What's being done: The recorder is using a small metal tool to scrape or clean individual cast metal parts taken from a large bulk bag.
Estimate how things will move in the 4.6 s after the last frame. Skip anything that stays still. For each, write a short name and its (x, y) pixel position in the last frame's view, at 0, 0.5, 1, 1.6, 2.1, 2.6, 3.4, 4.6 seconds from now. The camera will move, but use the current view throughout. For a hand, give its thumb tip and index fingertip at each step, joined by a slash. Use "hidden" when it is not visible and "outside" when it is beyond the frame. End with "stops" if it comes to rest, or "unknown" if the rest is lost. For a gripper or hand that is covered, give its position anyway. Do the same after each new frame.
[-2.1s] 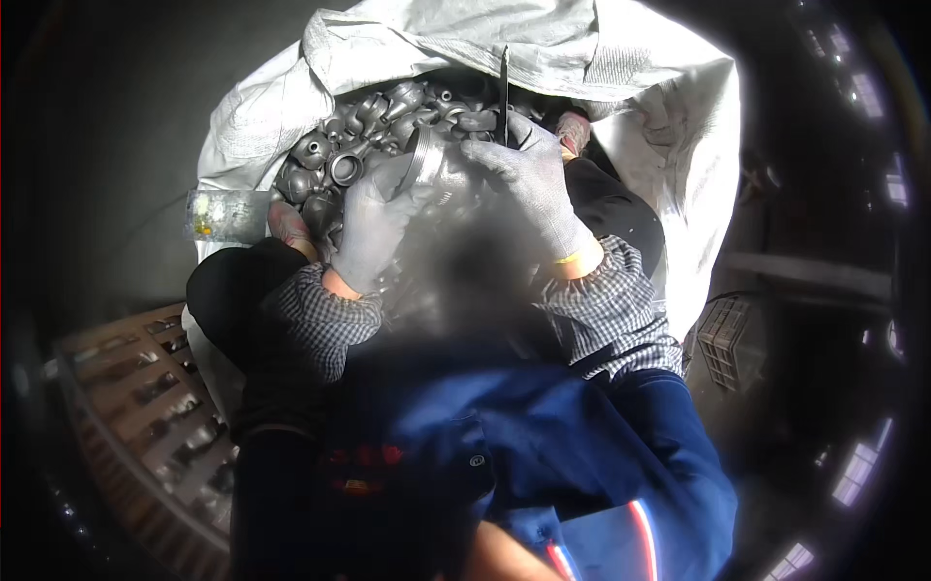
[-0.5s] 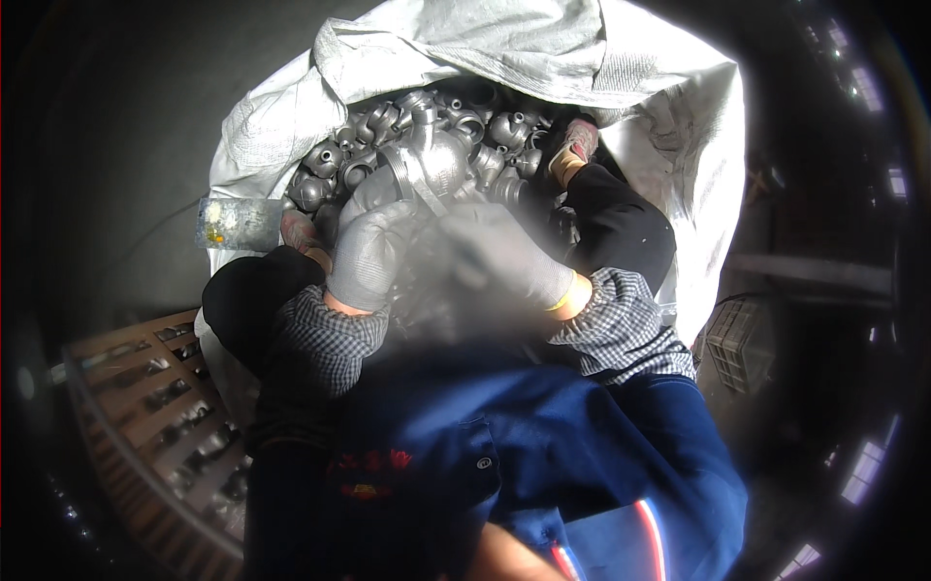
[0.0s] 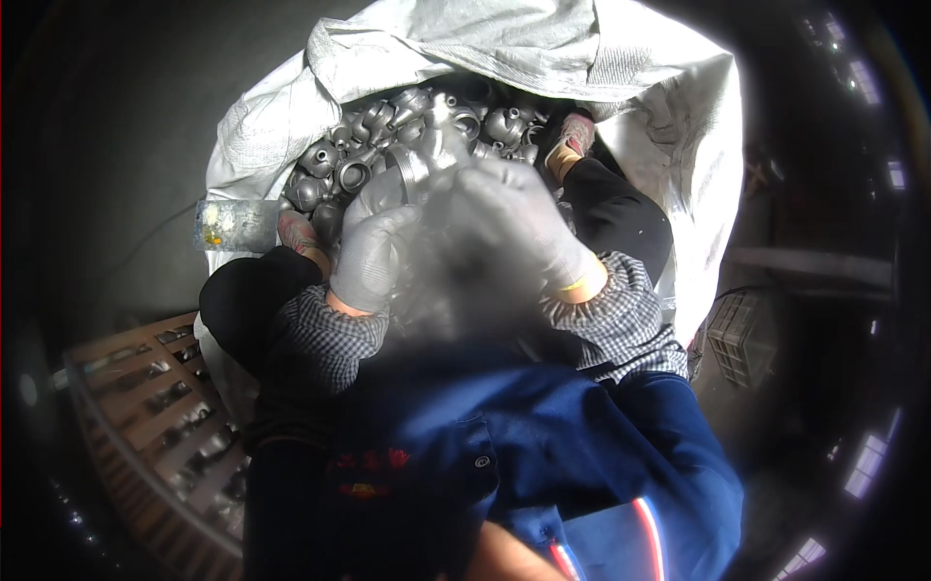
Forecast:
rounded cast metal valve body: (428, 163) (435, 183) (436, 175) (427, 162) (437, 179) (452, 187) (461, 191) (466, 181)
thin metal scraper tool: (460, 160) (424, 144) (391, 232) (425, 207) (420, 171) (481, 119) (507, 114) (510, 110)
left hand: (410, 209)/(419, 169) (420, 218)/(427, 175) (396, 203)/(408, 171) (399, 214)/(410, 161) (410, 216)/(419, 173) (422, 217)/(434, 179) (455, 228)/(463, 163) (473, 225)/(464, 153)
right hand: (463, 176)/(437, 188) (439, 179)/(427, 132) (439, 252)/(408, 194) (444, 223)/(424, 174) (438, 201)/(423, 152) (455, 156)/(458, 118) (470, 145)/(470, 125) (476, 141)/(480, 119)

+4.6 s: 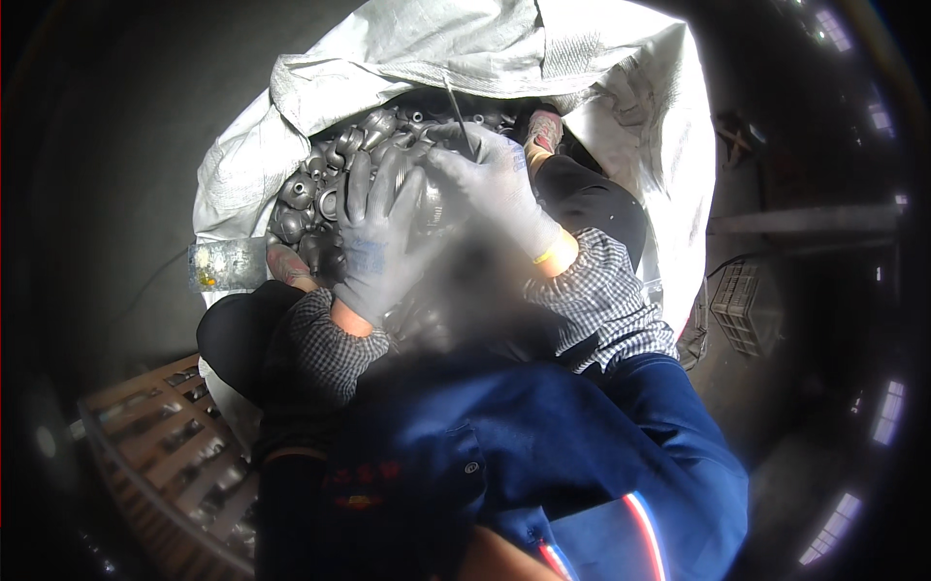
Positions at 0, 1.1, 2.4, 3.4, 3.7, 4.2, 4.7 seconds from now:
rounded cast metal valve body: (428, 195) (411, 170) (413, 211) (367, 197) (366, 201) (351, 196) (367, 196)
thin metal scraper tool: (460, 119) (485, 106) (450, 131) (394, 217) (397, 210) (444, 169) (445, 196)
left hand: (442, 235)/(421, 168) (332, 202)/(349, 183) (344, 191)/(352, 170) (313, 197)/(343, 175) (313, 197)/(344, 175) (295, 199)/(327, 172) (307, 187)/(315, 150)
right hand: (431, 155)/(433, 132) (455, 127)/(444, 125) (432, 175)/(420, 158) (432, 231)/(401, 200) (440, 226)/(406, 199) (421, 223)/(413, 186) (419, 248)/(406, 222)

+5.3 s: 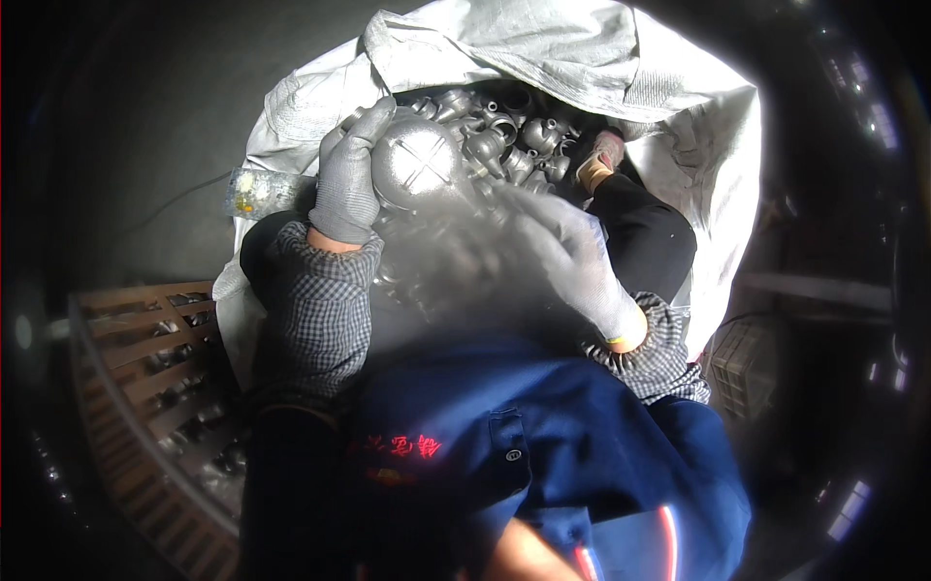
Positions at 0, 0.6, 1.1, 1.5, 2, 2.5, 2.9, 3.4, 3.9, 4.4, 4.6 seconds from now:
thin metal scraper tool: (483, 203) (459, 222) (463, 218) (467, 205) (458, 194) (458, 196) (454, 193) (452, 206) (455, 201) (452, 195) (442, 199)
left hand: (389, 108)/(408, 111) (384, 118)/(401, 121) (382, 122)/(405, 123) (377, 121)/(398, 121) (368, 119)/(386, 117) (367, 118)/(382, 116) (363, 116)/(379, 115) (361, 115)/(381, 113) (359, 118)/(376, 115) (361, 114)/(374, 112) (350, 117)/(365, 114)
right hand: (523, 224)/(504, 183) (499, 254)/(473, 214) (495, 240)/(474, 208) (492, 220)/(475, 203) (498, 231)/(473, 191) (495, 231)/(474, 191) (484, 237)/(466, 191) (481, 245)/(465, 205) (483, 236)/(462, 203) (469, 236)/(453, 198) (468, 255)/(461, 199)

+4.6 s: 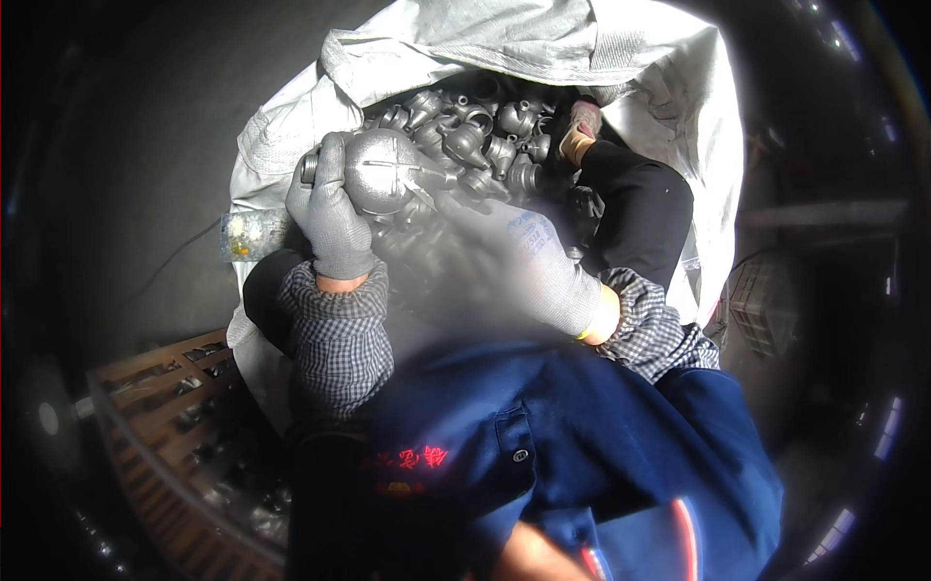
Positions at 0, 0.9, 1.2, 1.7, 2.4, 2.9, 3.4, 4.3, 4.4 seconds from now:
thin metal scraper tool: (432, 203) (447, 195) (453, 198) (444, 202) (441, 201) (439, 207) (437, 232) (446, 191) (442, 190)
left hand: (325, 142)/(339, 136) (330, 141)/(351, 133) (329, 141)/(355, 132) (337, 143)/(355, 135) (337, 137)/(358, 131) stops
right hand: (469, 253)/(451, 200) (491, 226)/(465, 192) (493, 227)/(465, 196) (483, 225)/(454, 195) (483, 235)/(457, 201) (491, 246)/(455, 204) (478, 250)/(450, 231) (478, 217)/(450, 186) (484, 220)/(455, 187)

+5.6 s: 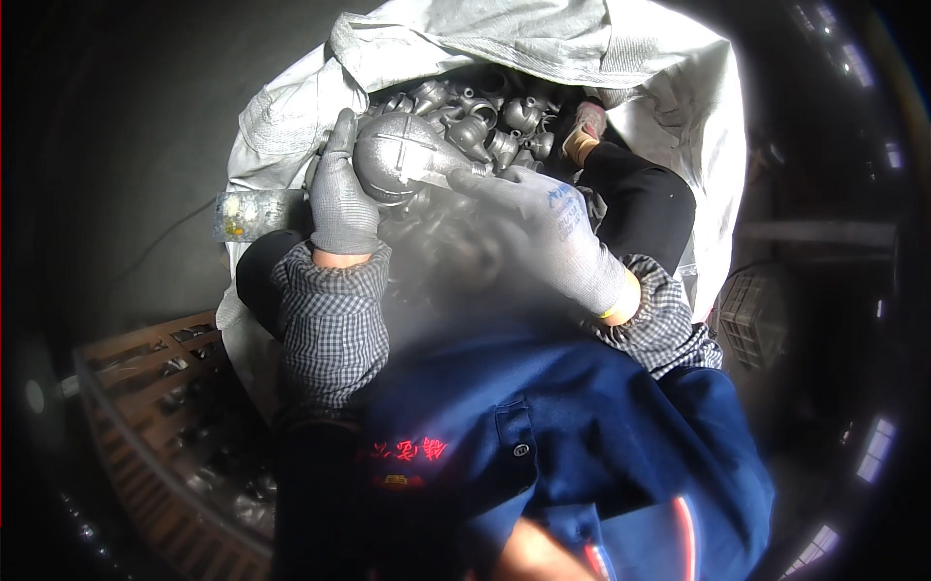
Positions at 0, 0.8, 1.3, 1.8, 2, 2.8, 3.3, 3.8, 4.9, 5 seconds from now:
rounded cast metal valve body: (399, 158) (401, 156) (401, 157) (402, 158) (401, 157) (404, 157) (408, 159) (404, 158) (446, 184) (443, 191)
thin metal scraper tool: (442, 182) (443, 182) (444, 181) (446, 183) (444, 196) (449, 199) (447, 208) (458, 176) (467, 136) (467, 137)
left hand: (343, 115)/(369, 109) (346, 113)/(374, 108) (345, 113)/(374, 107) (349, 114)/(375, 108) (347, 114)/(371, 110) (354, 115)/(373, 109) (357, 116)/(374, 111) (358, 118)/(375, 112) (447, 116)/(459, 106) (461, 126)/(470, 106)
right hand: (493, 220)/(462, 181) (492, 220)/(464, 182) (496, 222)/(466, 181) (495, 221)/(466, 183) (494, 228)/(462, 192) (495, 231)/(463, 195) (490, 228)/(459, 202) (503, 206)/(480, 176) (472, 134)/(452, 152) (473, 142)/(449, 158)

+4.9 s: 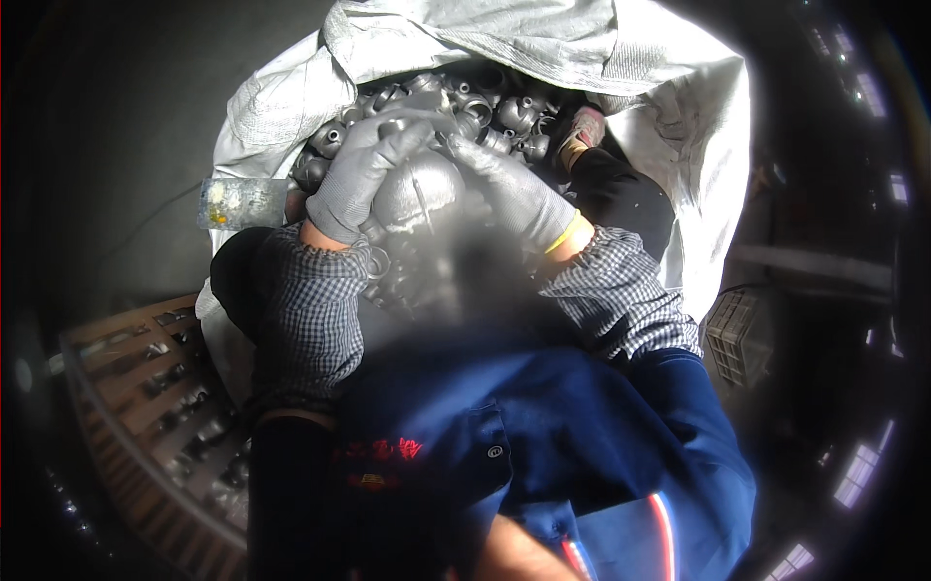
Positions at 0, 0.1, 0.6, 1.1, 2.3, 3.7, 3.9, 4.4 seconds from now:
rounded cast metal valve body: (419, 195) (416, 202) (438, 147) (443, 147) (459, 147) (467, 127) (460, 131) (454, 133)
thin metal scraper tool: (445, 142) (446, 143) (502, 98) (505, 101) (503, 110) (516, 111) stops
left hand: (420, 124)/(437, 112) (433, 137)/(449, 112) (434, 185)/(403, 101) (452, 172)/(419, 112) (402, 134)/(424, 107) (450, 173)/(462, 135) (444, 177)/(445, 147) (450, 168)/(405, 94)
right hand: (450, 141)/(429, 158) (451, 149)/(425, 164) (477, 121)/(455, 120) (483, 126)/(461, 122) (484, 125)/(463, 141) (491, 118)/(475, 128) stops

